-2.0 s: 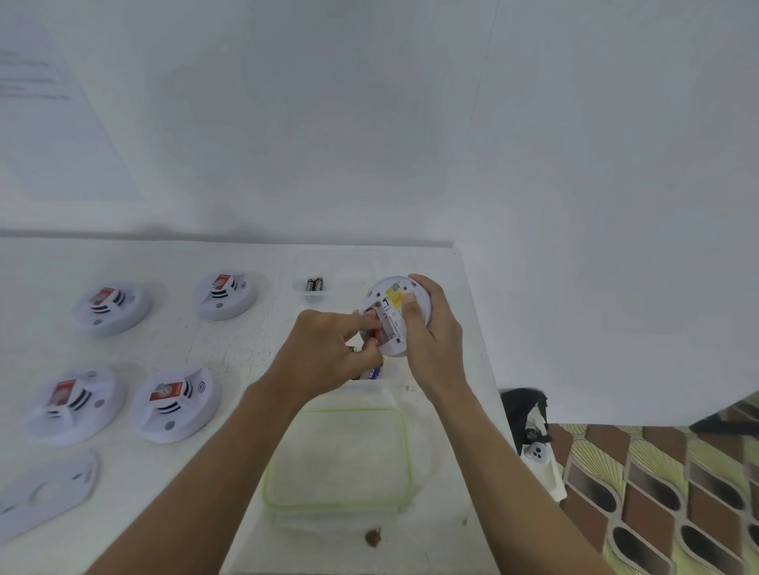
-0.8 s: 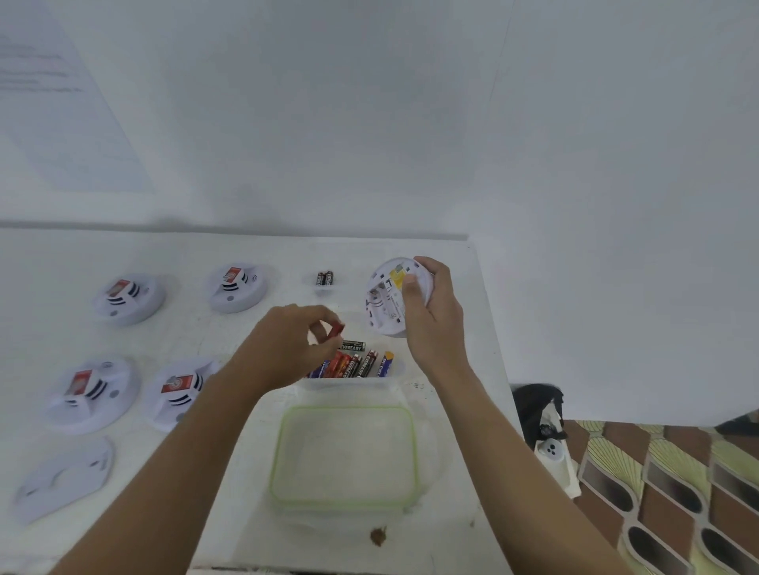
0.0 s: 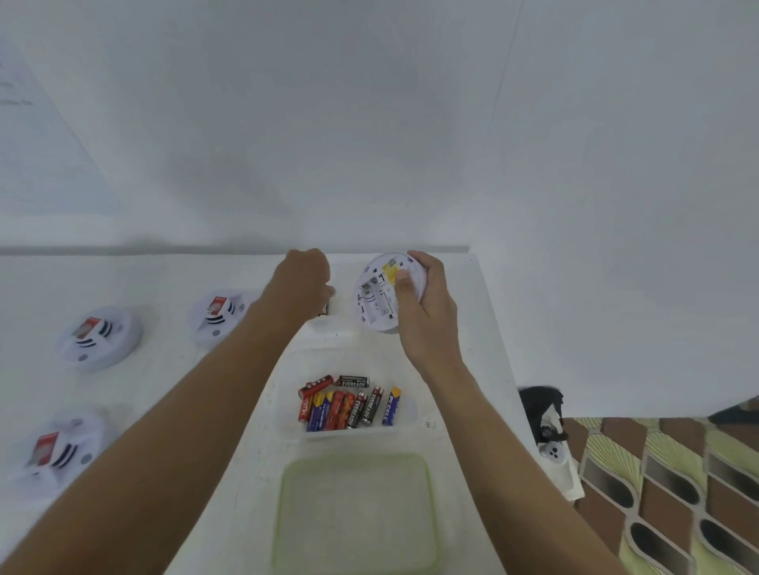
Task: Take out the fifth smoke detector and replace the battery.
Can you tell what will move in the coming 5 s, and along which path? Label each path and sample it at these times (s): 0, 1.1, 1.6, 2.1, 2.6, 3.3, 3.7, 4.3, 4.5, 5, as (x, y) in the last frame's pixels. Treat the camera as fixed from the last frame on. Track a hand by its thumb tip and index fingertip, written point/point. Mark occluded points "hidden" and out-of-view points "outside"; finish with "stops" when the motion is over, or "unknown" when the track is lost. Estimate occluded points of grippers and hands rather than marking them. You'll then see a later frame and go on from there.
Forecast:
white smoke detector: (389, 292) (411, 286) (408, 287) (395, 300) (398, 304) (403, 305) (395, 323) (311, 357) (248, 377) (75, 450)
black battery: (325, 308) (385, 272) (393, 289) (383, 304) (387, 309) (391, 308) (382, 328) (290, 373) (221, 396) (20, 477)
black battery: (315, 308) (315, 308) (315, 308) (315, 308) (335, 304) (375, 296) (370, 335) (281, 374) (215, 394) (34, 467)
left hand: (330, 288)/(320, 280) (386, 263)/(378, 261) (386, 294)/(389, 279) (330, 284)/(327, 277) (302, 293)/(311, 292) (372, 302)/(368, 286) (380, 348)/(373, 333) (290, 379)/(285, 338) (226, 392)/(222, 355) (12, 472)/(30, 423)
right hand: (406, 270)/(407, 255) (428, 267)/(430, 253) (424, 269)/(423, 256) (413, 279)/(412, 266) (418, 283)/(418, 269) (423, 283)/(427, 269) (419, 297)/(415, 283) (332, 325)/(324, 312) (266, 345)/(258, 323) (71, 528)/(98, 393)

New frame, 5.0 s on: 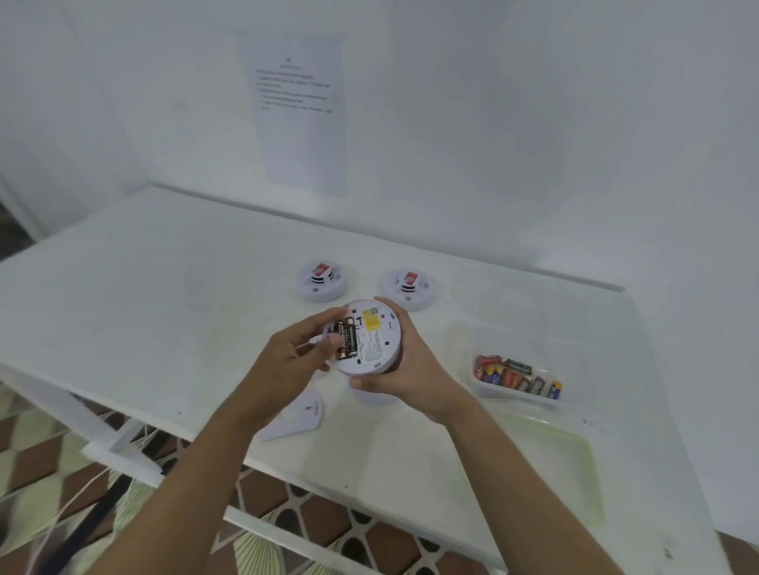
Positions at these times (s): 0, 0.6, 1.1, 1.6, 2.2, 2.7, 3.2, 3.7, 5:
white smoke detector: (364, 337) (359, 346) (337, 351) (319, 362) (321, 357) (318, 357) (309, 364) (310, 356) (259, 315)
black battery: (350, 338) (346, 343) (325, 351) hidden hidden hidden hidden hidden hidden
black battery: (340, 339) (336, 343) (315, 351) hidden hidden hidden hidden hidden hidden
white mounting plate: (294, 416) (294, 411) (246, 329) (293, 342) (288, 352) (283, 357) (299, 361) (301, 355) hidden
left hand: (340, 335)/(349, 310) (300, 430)/(301, 374) (249, 341)/(253, 316) (289, 322)/(272, 331) (299, 363)/(298, 330) (294, 379)/(285, 332) (307, 377)/(298, 333) (299, 374)/(303, 325) (222, 313)/(224, 285)
right hand: (352, 387)/(371, 307) (344, 390)/(371, 328) (324, 399)/(349, 329) (303, 406)/(327, 329) (306, 404)/(321, 331) (305, 404)/(314, 328) (300, 410)/(306, 333) (310, 402)/(304, 326) (295, 324)/(284, 307)

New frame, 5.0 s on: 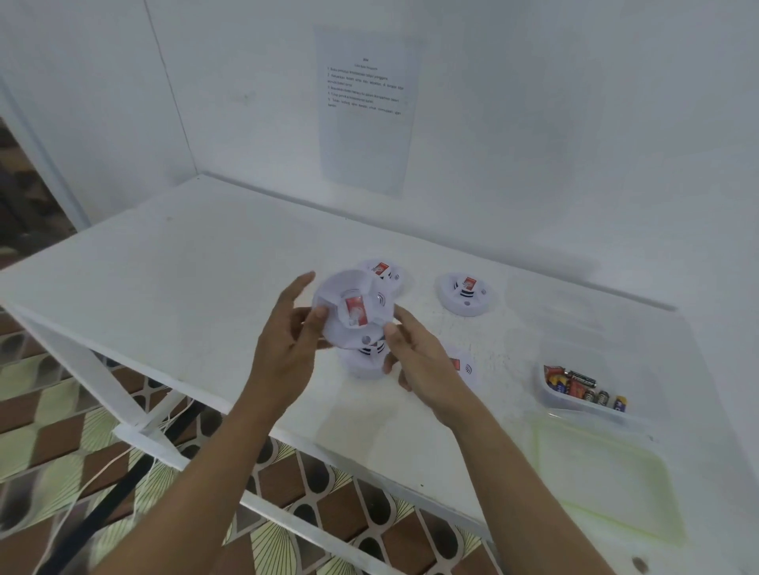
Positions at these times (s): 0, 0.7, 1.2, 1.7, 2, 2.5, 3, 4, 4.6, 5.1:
white smoke detector: (352, 309) (321, 318) (307, 321) (293, 326) (298, 324) (320, 308) (345, 283) (338, 270) (306, 275) (296, 277)
left hand: (321, 304)/(319, 278) (328, 339)/(299, 291) (311, 342)/(283, 291) (296, 348)/(270, 295) (284, 338)/(279, 295) (289, 317)/(292, 292) (315, 287)/(317, 266) (306, 268)/(309, 248) (285, 270)/(287, 250) (280, 282)/(280, 255)
right hand: (386, 320)/(374, 303) (347, 330)/(355, 292) (336, 335)/(341, 300) (319, 342)/(327, 305) (327, 332)/(329, 305) (349, 314)/(348, 292) (375, 290)/(375, 266) (364, 274)/(368, 259) (330, 283)/(337, 269) (316, 285)/(327, 270)

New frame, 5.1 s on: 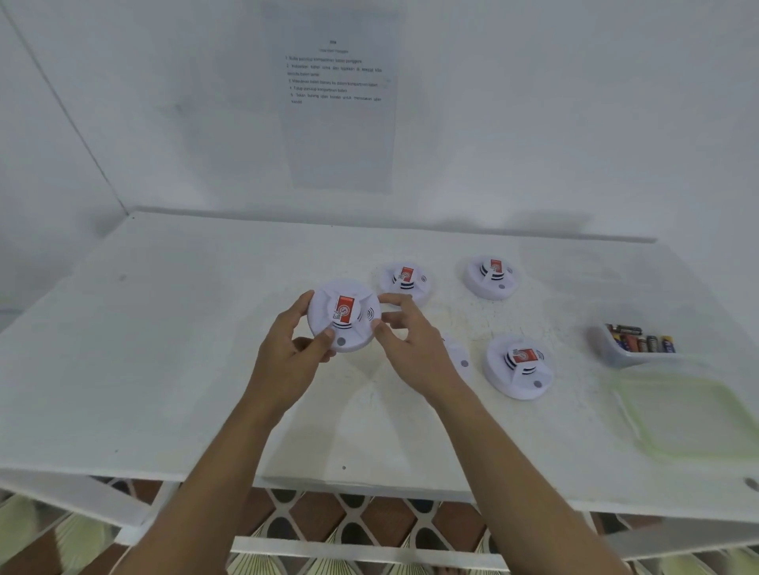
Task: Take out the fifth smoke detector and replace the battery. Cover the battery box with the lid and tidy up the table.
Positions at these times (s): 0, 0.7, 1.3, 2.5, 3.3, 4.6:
white smoke detector: (344, 314) (341, 328) (334, 317) (323, 311) stops
white smoke detector: (452, 357) (452, 357) (415, 353) (403, 349) stops
clear lid with green rim: (688, 415) (688, 415) (688, 415) (688, 415) (672, 417) (721, 316)
left hand: (333, 326)/(316, 293) (331, 331)/(318, 306) (351, 334)/(326, 292) (549, 360)/(555, 341) (647, 416)/(612, 386) (666, 310)/(685, 307)
right hand: (375, 317)/(377, 297) (391, 342)/(397, 315) (398, 381)/(415, 333) (581, 348)/(566, 329) (746, 415)/(744, 396) outside

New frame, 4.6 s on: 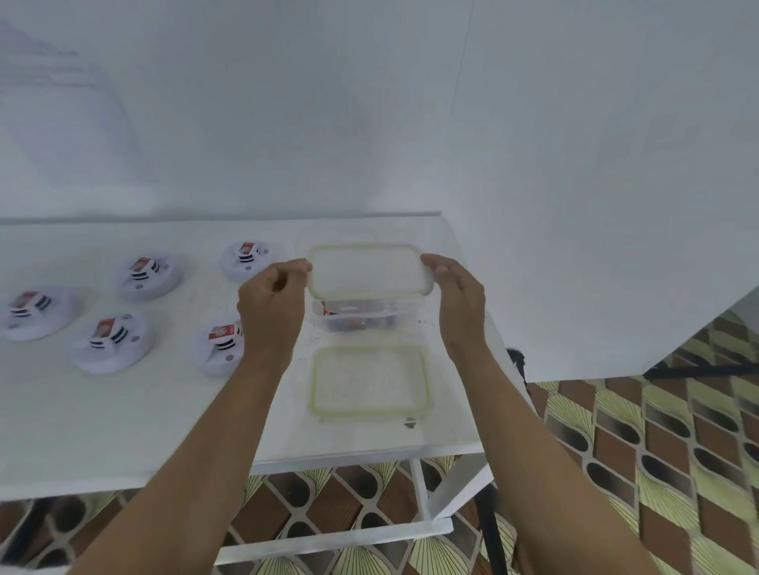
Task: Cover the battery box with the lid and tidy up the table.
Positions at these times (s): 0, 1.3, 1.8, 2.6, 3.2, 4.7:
clear box of batteries: (365, 311) (365, 311) (363, 308) (424, 299) (424, 299) (415, 307)
clear lid with green rim: (369, 272) (358, 291) (361, 292) (425, 289) (426, 289) (414, 296)
left hand: (301, 270)/(311, 265) (331, 283)/(308, 268) (349, 279)/(329, 251) (423, 279)/(401, 252) (431, 285)/(410, 250) (413, 273)/(394, 252)
right hand: (441, 269)/(422, 261) (398, 268)/(396, 272) (398, 266)/(397, 269) (458, 261)/(461, 256) (455, 262)/(457, 256) (432, 270)/(426, 269)

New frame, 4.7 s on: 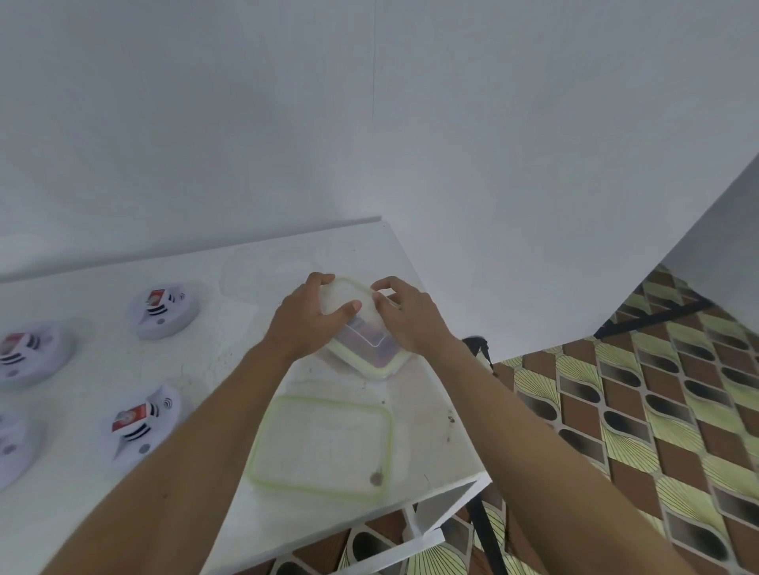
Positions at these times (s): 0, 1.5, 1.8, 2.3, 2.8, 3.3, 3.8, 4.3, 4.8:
clear box of batteries: (365, 336) (354, 338) (353, 339) (328, 335) (285, 344) (290, 349) stops
clear lid with green rim: (363, 324) (354, 327) (352, 327) (327, 322) (282, 333) (287, 339) stops
clear lid with green rim: (320, 447) (320, 447) (320, 447) (320, 447) (320, 447) (320, 447) (330, 448) (318, 354) (261, 275)
left hand: (357, 300)/(333, 277) (357, 317)/(331, 287) (357, 316)/(333, 288) (297, 310)/(260, 305) (233, 333)/(209, 325) (213, 384)/(204, 360) (264, 442)/(246, 414) (233, 354)/(230, 342) (226, 281)/(192, 263)
right hand: (377, 293)/(371, 291) (388, 293)/(379, 289) (388, 292)/(377, 288) (382, 307)/(383, 297) (332, 332)/(345, 321) (360, 350)/(370, 337) (391, 429)/(384, 409) (404, 340)/(394, 319) (342, 306)/(335, 272)

